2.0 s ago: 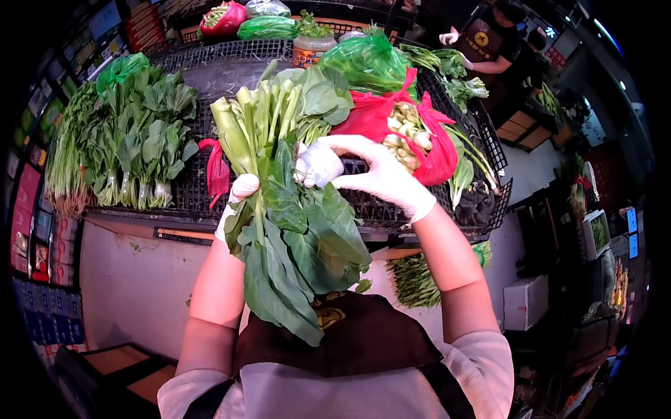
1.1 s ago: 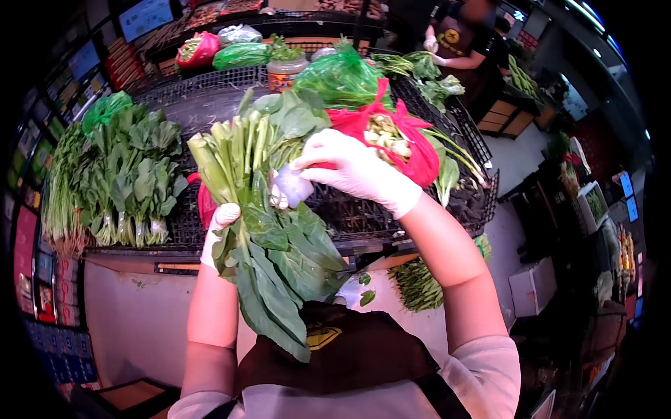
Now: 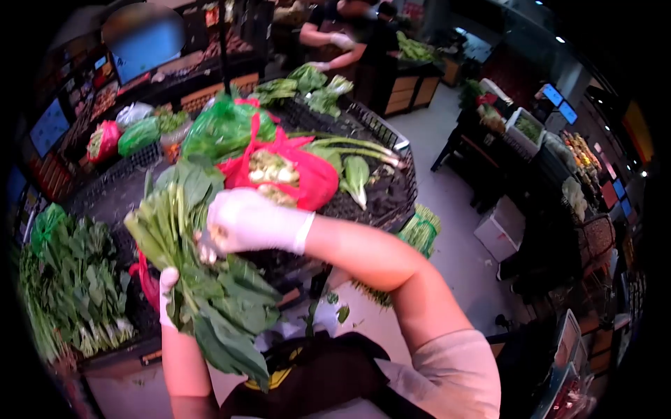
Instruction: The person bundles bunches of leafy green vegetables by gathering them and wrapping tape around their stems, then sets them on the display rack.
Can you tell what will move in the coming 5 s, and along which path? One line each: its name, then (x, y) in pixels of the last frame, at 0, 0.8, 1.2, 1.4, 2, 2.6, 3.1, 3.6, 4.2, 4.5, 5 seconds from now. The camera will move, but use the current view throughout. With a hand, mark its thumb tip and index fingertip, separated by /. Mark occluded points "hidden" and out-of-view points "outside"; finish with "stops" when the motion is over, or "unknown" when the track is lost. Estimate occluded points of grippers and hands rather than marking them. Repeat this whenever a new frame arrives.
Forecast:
thick-stemmed bunch of leafy greens: (201, 267) (171, 284) (167, 288) (172, 284) (173, 266) (184, 276) (171, 284) (195, 342) (189, 348) (137, 302) (181, 284)
roll of clear tape: (213, 241) (190, 240) (194, 238) (202, 232) (194, 218) (177, 242) (166, 263) (203, 244) (163, 246) (208, 285) (212, 266)
left hand: (174, 270)/(199, 233) (147, 285)/(165, 226) (125, 281)/(156, 231) (131, 272)/(160, 226) (141, 256)/(165, 209) (175, 256)/(169, 224) (154, 264)/(155, 228) (221, 333)/(213, 302) (218, 338)/(215, 318) (140, 271)/(153, 256) (199, 269)/(167, 240)
right hand: (216, 239)/(228, 232) (206, 237)/(201, 233) (222, 247)/(199, 196) (223, 248)/(198, 201) (200, 235)/(173, 190) (164, 255)/(161, 235) (188, 289)/(136, 246) (219, 253)/(201, 243) (187, 270)/(153, 228) (208, 292)/(197, 279) (218, 244)/(216, 221)

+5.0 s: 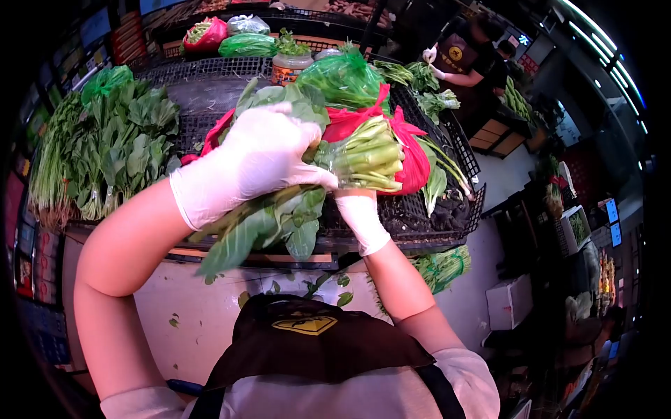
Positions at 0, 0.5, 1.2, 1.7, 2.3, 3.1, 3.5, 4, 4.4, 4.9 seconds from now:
thick-stemmed bunch of leafy greens: (294, 194) (307, 163) (233, 222) (299, 191) (295, 210) (332, 221) (244, 152) (237, 72) (176, 114) (180, 113)
roll of clear tape: (328, 193) (341, 177) (300, 191) (321, 192) (338, 193) (321, 192) (325, 200) (330, 211) (333, 218) (333, 218)
flat red plastic bag: (215, 134) (215, 134) (215, 134) (215, 134) (215, 134) (215, 134) (215, 134) (209, 119) (218, 127) (212, 153)
left hand: (327, 188)/(303, 144) (324, 191)/(306, 136) (255, 218)/(256, 204) (314, 215)/(302, 173) (315, 171)/(315, 159) (349, 264)/(337, 208) (266, 203)/(274, 201) (221, 151)/(218, 145) (223, 181)/(227, 170) (206, 180)/(209, 162)
right hand: (325, 176)/(331, 155) (330, 173)/(337, 158) (307, 192)/(286, 161) (290, 163)/(281, 150) (330, 199)/(324, 177) (314, 208)/(314, 191) (279, 218)/(260, 206) (212, 116)/(221, 114) (170, 142)/(180, 138) (180, 133)/(186, 133)

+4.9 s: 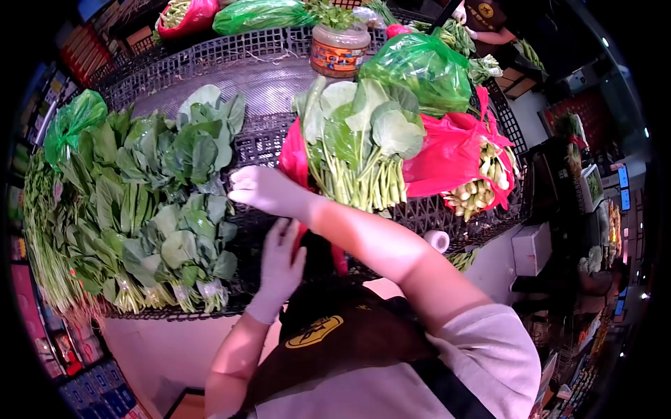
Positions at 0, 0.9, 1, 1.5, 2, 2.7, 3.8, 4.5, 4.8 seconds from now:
bunch of leafy greens: (359, 141) (359, 141) (359, 141) (358, 144) (352, 148) (351, 138) (481, 174) (286, 208) (250, 247)
left hand: (303, 252)/(297, 225) (340, 250)/(339, 241) (360, 250)/(359, 240) (370, 215)/(339, 169) (353, 214)/(333, 168) (340, 208)/(319, 166) (347, 208)/(327, 166) (333, 228)/(337, 217) (272, 261)/(276, 243)
right hand: (234, 196)/(237, 186) (424, 162)/(421, 165) (406, 181)/(410, 184) (375, 188)/(397, 155) (376, 184)/(368, 178) (367, 172)/(350, 169) (480, 219)/(464, 194) (343, 276)/(337, 234) (370, 197)/(368, 177)

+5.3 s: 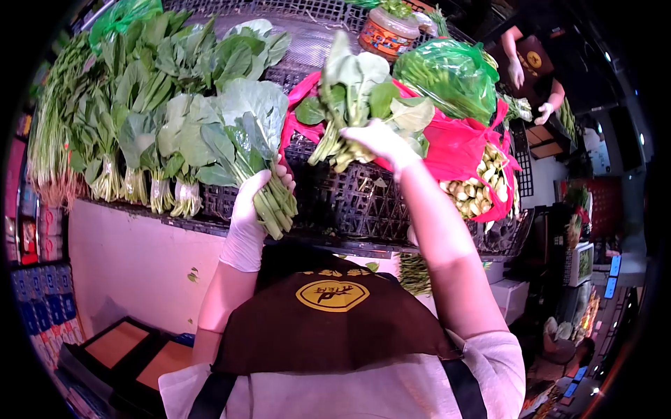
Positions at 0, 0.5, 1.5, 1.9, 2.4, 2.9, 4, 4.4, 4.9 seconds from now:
bunch of leafy greens: (252, 155) (259, 149) (286, 132) (323, 121) (276, 116) (224, 125) (335, 117) (365, 130) (395, 216)
left hand: (263, 172)/(276, 159) (269, 168)/(283, 157) (304, 141)/(313, 147) (329, 156)/(342, 162) (279, 144)/(313, 157) (226, 149)/(258, 132) (323, 153)/(337, 153) (355, 180)/(363, 163) (312, 269)/(335, 231)
right hand: (343, 138)/(353, 141) (405, 122)/(393, 121) (375, 135)/(363, 139) (347, 167)/(347, 169) (359, 137)/(357, 122) (449, 51)/(453, 38) (343, 197)/(359, 176) (386, 240)/(402, 174) (381, 317)/(366, 332)

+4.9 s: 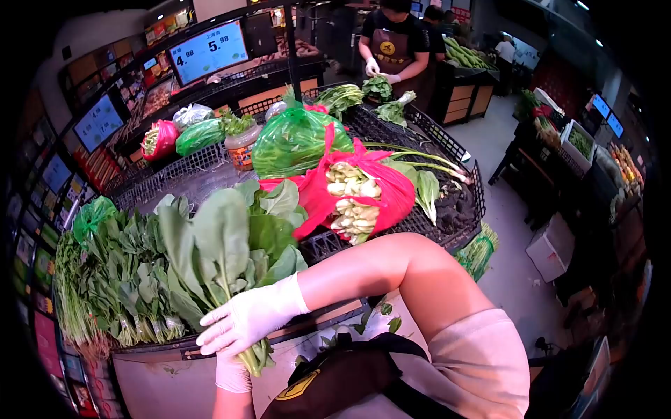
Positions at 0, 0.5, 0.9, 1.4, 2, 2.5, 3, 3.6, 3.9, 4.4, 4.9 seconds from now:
bunch of leafy greens: (225, 274) (265, 375) (350, 408) (405, 358) (362, 357) (347, 346) (350, 347) stops
left hand: (198, 323)/(216, 301) (210, 394)/(242, 371) (292, 403)/(360, 413) (363, 329)/(371, 337) (345, 331)/(344, 326) (337, 323)/(335, 320) (329, 320)/(335, 318) (339, 325)/(323, 316) (338, 328)/(330, 328) (330, 324)/(328, 322) (343, 318)/(329, 312)
right hand: (239, 341)/(225, 351) outside outside/(304, 409) (403, 315)/(388, 318) (343, 345)/(345, 331) (329, 315)/(329, 316) (336, 328)/(336, 317) (337, 315)/(336, 317) (336, 319)/(337, 320) (333, 322)/(333, 319) (330, 327)/(329, 315)

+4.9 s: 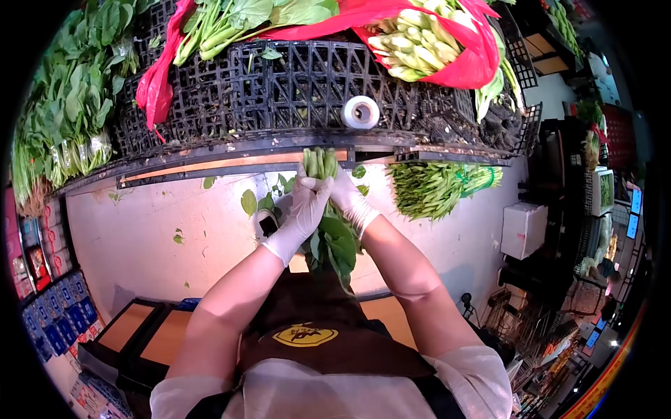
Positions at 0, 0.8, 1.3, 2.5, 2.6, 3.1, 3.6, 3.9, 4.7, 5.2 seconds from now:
roll of clear tape: (361, 113) (361, 113) (361, 113) (361, 113) (355, 111) (348, 85) (399, 73) (364, 121) (305, 105) (289, 111)
bunch of leafy greens: (327, 215) (505, 308) (516, 351) (175, 232) (179, 232) (196, 267) (210, 417) (245, 416) (179, 266) (133, 231)
left hand: (331, 177)/(311, 158) (461, 336)/(526, 249) (478, 355)/(563, 336) (147, 193)/(160, 159) (147, 190)/(160, 154) (164, 253)/(159, 187) outside/(157, 206) outside/(325, 214) (164, 277)/(183, 141) (96, 187)/(130, 126)
right hand: (304, 180)/(307, 162) (502, 308)/(540, 261) (470, 383)/(537, 333) (355, 91)/(364, 66) (345, 109)/(352, 95) (358, 96)/(352, 66) (516, 99)/outside (420, 248)/(425, 89) (127, 260)/(145, 231) (252, 196)/(176, 67)

